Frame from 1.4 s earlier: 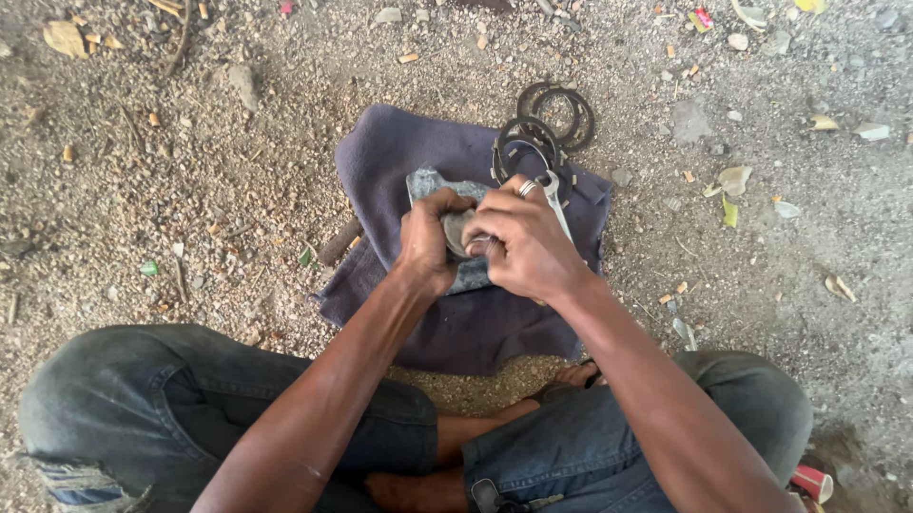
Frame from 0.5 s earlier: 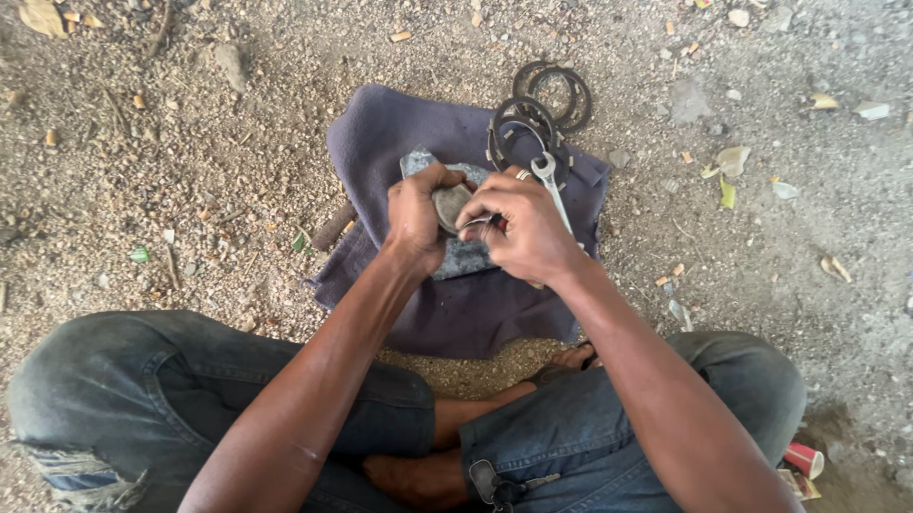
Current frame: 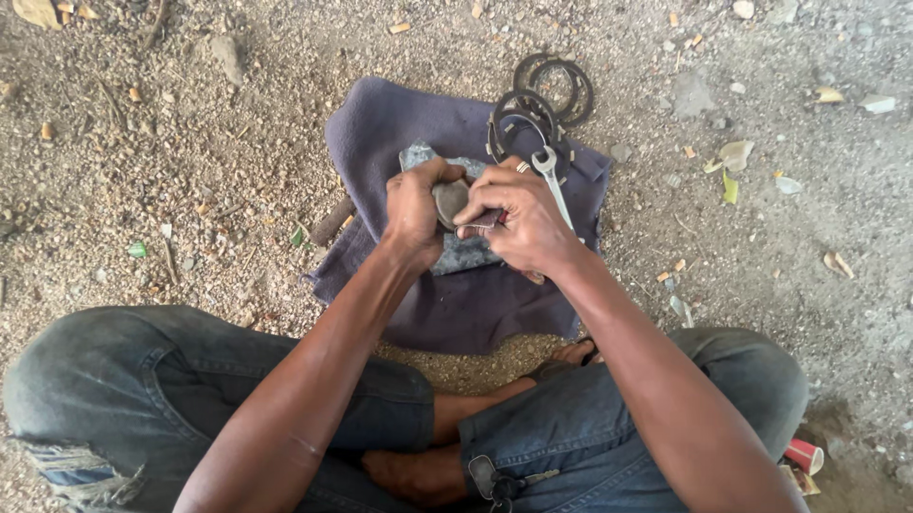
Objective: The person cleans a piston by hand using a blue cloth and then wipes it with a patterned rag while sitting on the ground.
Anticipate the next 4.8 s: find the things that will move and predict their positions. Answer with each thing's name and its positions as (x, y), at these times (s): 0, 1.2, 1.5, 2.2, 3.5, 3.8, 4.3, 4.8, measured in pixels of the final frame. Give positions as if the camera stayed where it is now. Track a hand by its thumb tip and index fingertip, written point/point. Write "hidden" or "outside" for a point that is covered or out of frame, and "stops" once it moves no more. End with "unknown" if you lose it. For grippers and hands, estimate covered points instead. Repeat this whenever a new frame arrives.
right hand: (465, 227)/(461, 217) (448, 237)/(455, 220) (450, 239)/(457, 220) (458, 237)/(468, 217) (460, 239)/(477, 224) stops

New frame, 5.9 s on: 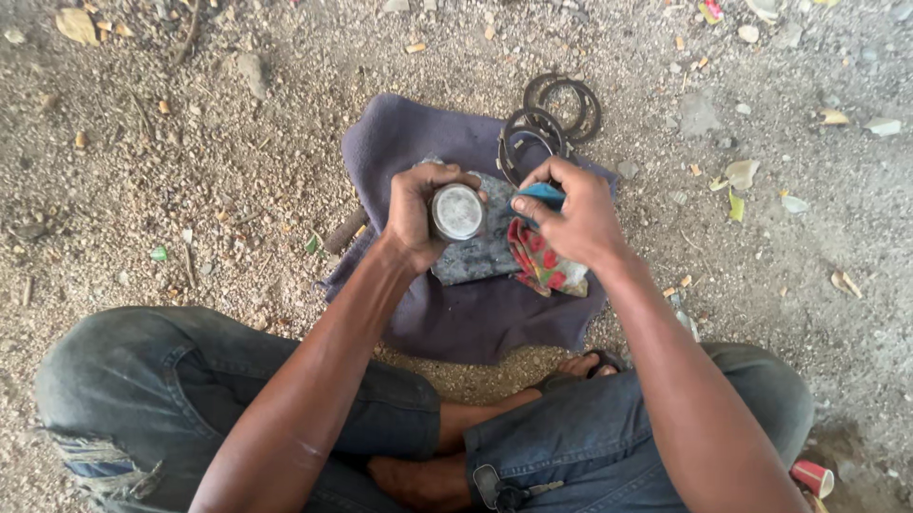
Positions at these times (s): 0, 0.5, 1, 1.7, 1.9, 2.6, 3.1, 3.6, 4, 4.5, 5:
round metal piston: (456, 212) (474, 203) (463, 209) (454, 206) (452, 211) (456, 211) (452, 213) (453, 211) (468, 202) (454, 213) (455, 217)
blue and maroon abrasive cloth: (539, 197) (531, 209) (493, 203) (467, 210) (460, 216) (470, 207) (466, 190) (462, 188) (465, 214) (463, 187) (466, 189)
left hand: (451, 168)/(467, 179) (489, 234)/(485, 169) (483, 248)/(462, 171) (473, 237)/(453, 184) (472, 229)/(454, 187) (470, 238)/(459, 188) (473, 229)/(459, 186) (466, 223)/(450, 173) (470, 221)/(458, 180) (471, 217)/(453, 168) (476, 227)/(462, 179)
right hand: (515, 203)/(527, 191) (527, 189)/(528, 162) (490, 190)/(496, 166) (452, 244)/(467, 195) (447, 247)/(465, 198) (466, 245)/(467, 208) (465, 225)/(463, 194) (458, 219)/(458, 188) (466, 245)/(463, 215) (463, 219)/(463, 190) (470, 220)/(472, 188)

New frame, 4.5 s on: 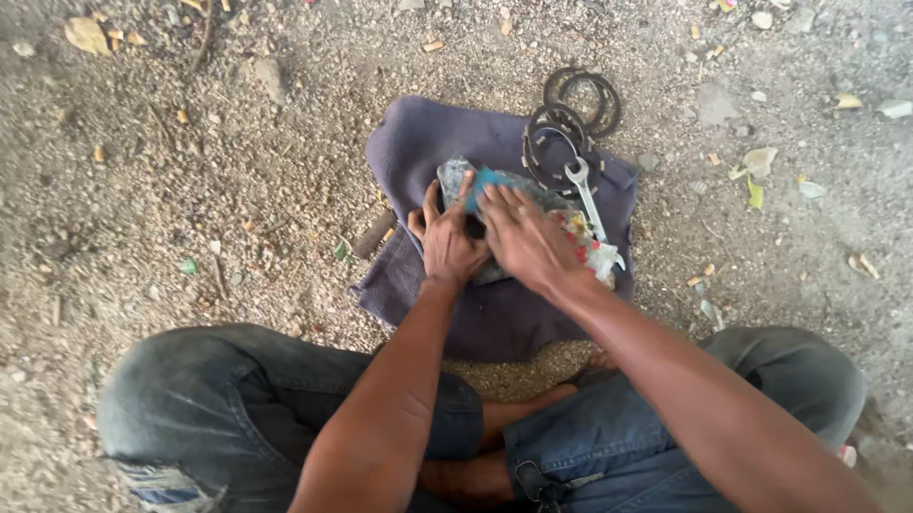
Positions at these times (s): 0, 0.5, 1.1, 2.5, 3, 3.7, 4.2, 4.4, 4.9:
round metal piston: (479, 217) (480, 220) (485, 213) (477, 211) (490, 198) (474, 211) (487, 194) (475, 205) (473, 208)
blue and maroon abrasive cloth: (489, 191) (492, 193) (492, 177) (480, 179) (492, 209) (479, 175) (486, 205) (482, 190) (481, 175)
right hand: (491, 223)/(489, 194) (498, 224)/(498, 191) (494, 206)/(496, 179) (486, 212)/(484, 188) (493, 235)/(493, 212) (481, 201)/(484, 176) (490, 228)/(490, 198) (486, 219)/(485, 190) (485, 196)/(487, 171)

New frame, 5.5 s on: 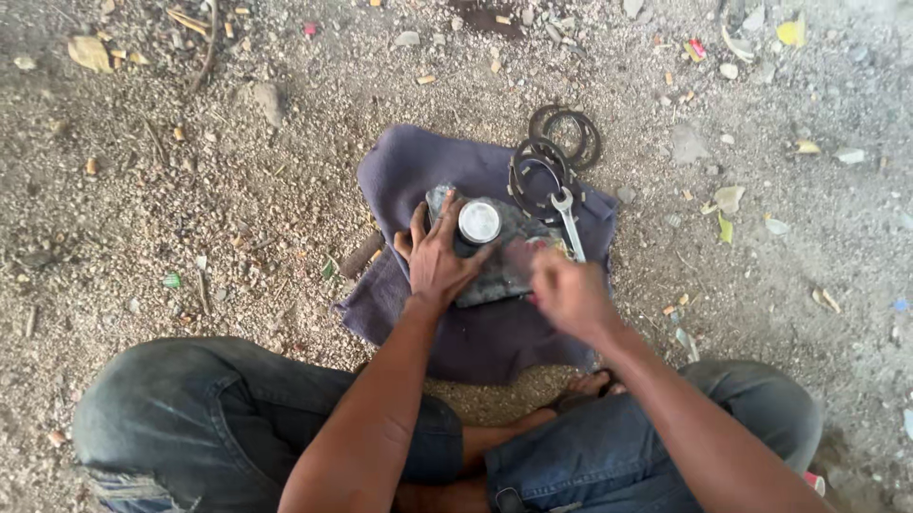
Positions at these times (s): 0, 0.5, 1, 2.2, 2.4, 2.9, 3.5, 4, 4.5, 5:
round metal piston: (478, 224) (478, 229) (495, 235) (479, 240) (477, 238) (487, 227) (486, 227) (486, 223) (490, 224) (477, 216)
blue and maroon abrasive cloth: (525, 259) (530, 209) (538, 197) (491, 224) (490, 223) (507, 215) (504, 211) stops
left hand: (495, 247)/(462, 199) (487, 228)/(492, 211) (467, 213)/(494, 206) (460, 216)/(477, 219) (456, 212)/(467, 215) (465, 188)/(464, 191) (483, 201)/(471, 208) (478, 200)/(468, 207) (485, 201)/(475, 207) (468, 186)/(459, 196)
right hand: (541, 268)/(536, 269) (555, 204)/(546, 199) (571, 194)/(556, 202) (495, 231)/(484, 212) (496, 227)/(491, 230) (520, 215)/(500, 202) (516, 220)/(498, 205) (517, 221)/(499, 205) (520, 217)/(499, 206) (517, 219)/(494, 223)

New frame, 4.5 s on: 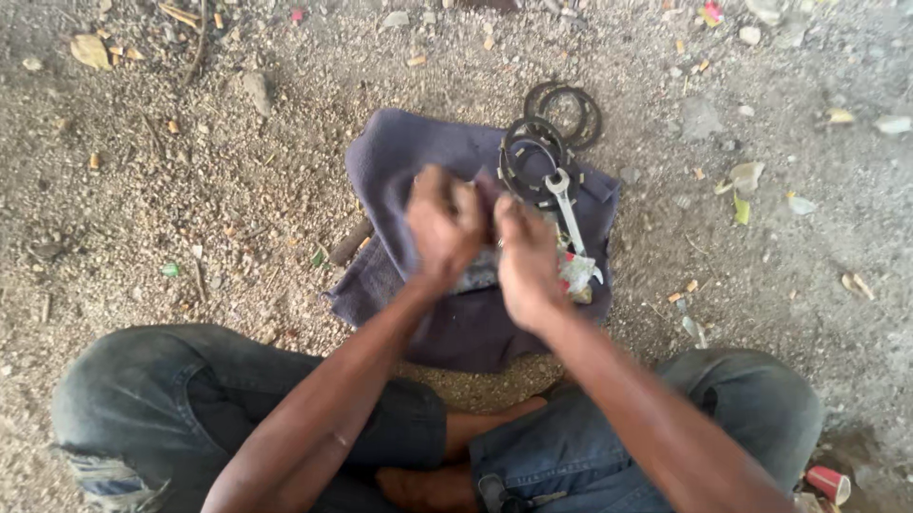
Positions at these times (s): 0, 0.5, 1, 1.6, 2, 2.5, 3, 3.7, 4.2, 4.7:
left hand: (463, 183)/(454, 190) (447, 167)/(440, 178) (451, 167)/(446, 179) (472, 187)/(464, 198) (457, 171)/(451, 181) (475, 181)/(467, 191) (452, 168)/(455, 180) (476, 184)/(472, 192) (481, 189)/(470, 198) (469, 182)/(464, 190)
right hand: (503, 200)/(484, 188) (498, 202)/(477, 207) (502, 208)/(480, 217) (512, 192)/(490, 202) (505, 202)/(493, 210) (509, 187)/(487, 183) (499, 204)/(495, 233) (513, 193)/(498, 199) (514, 186)/(493, 192) (512, 183)/(495, 204)

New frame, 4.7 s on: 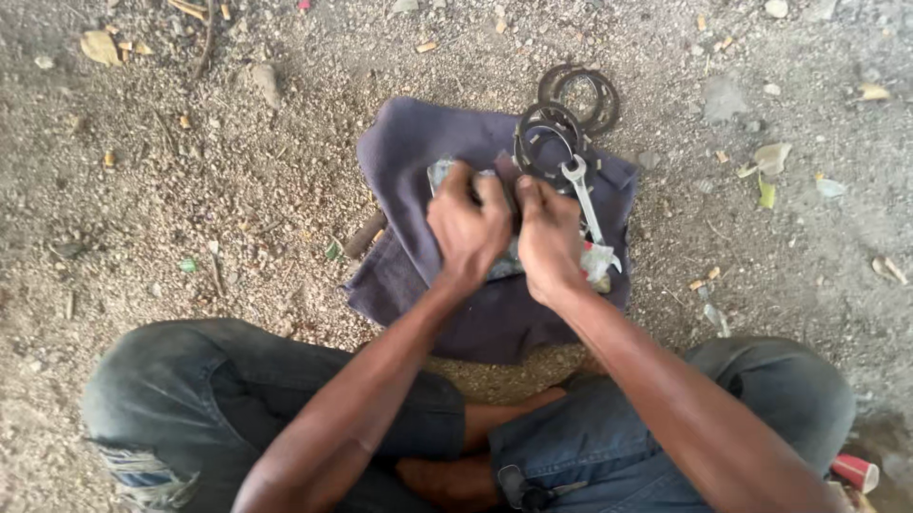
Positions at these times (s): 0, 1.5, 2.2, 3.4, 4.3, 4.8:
round metal piston: (485, 195) (486, 189) (479, 188) (451, 172) (473, 183) (487, 195)
blue and maroon abrasive cloth: (506, 172) (513, 165) (499, 167) (480, 178) (499, 192) (509, 170)
left hand: (481, 175)/(475, 183) (487, 166)/(479, 175) (469, 161)/(468, 168) (437, 146)/(437, 173) (461, 156)/(457, 171) (483, 169)/(475, 180)
right hand: (524, 174)/(507, 196) (529, 176)/(509, 190) (514, 186)/(501, 201) (495, 194)/(485, 217) (512, 188)/(517, 229) (522, 179)/(512, 207)

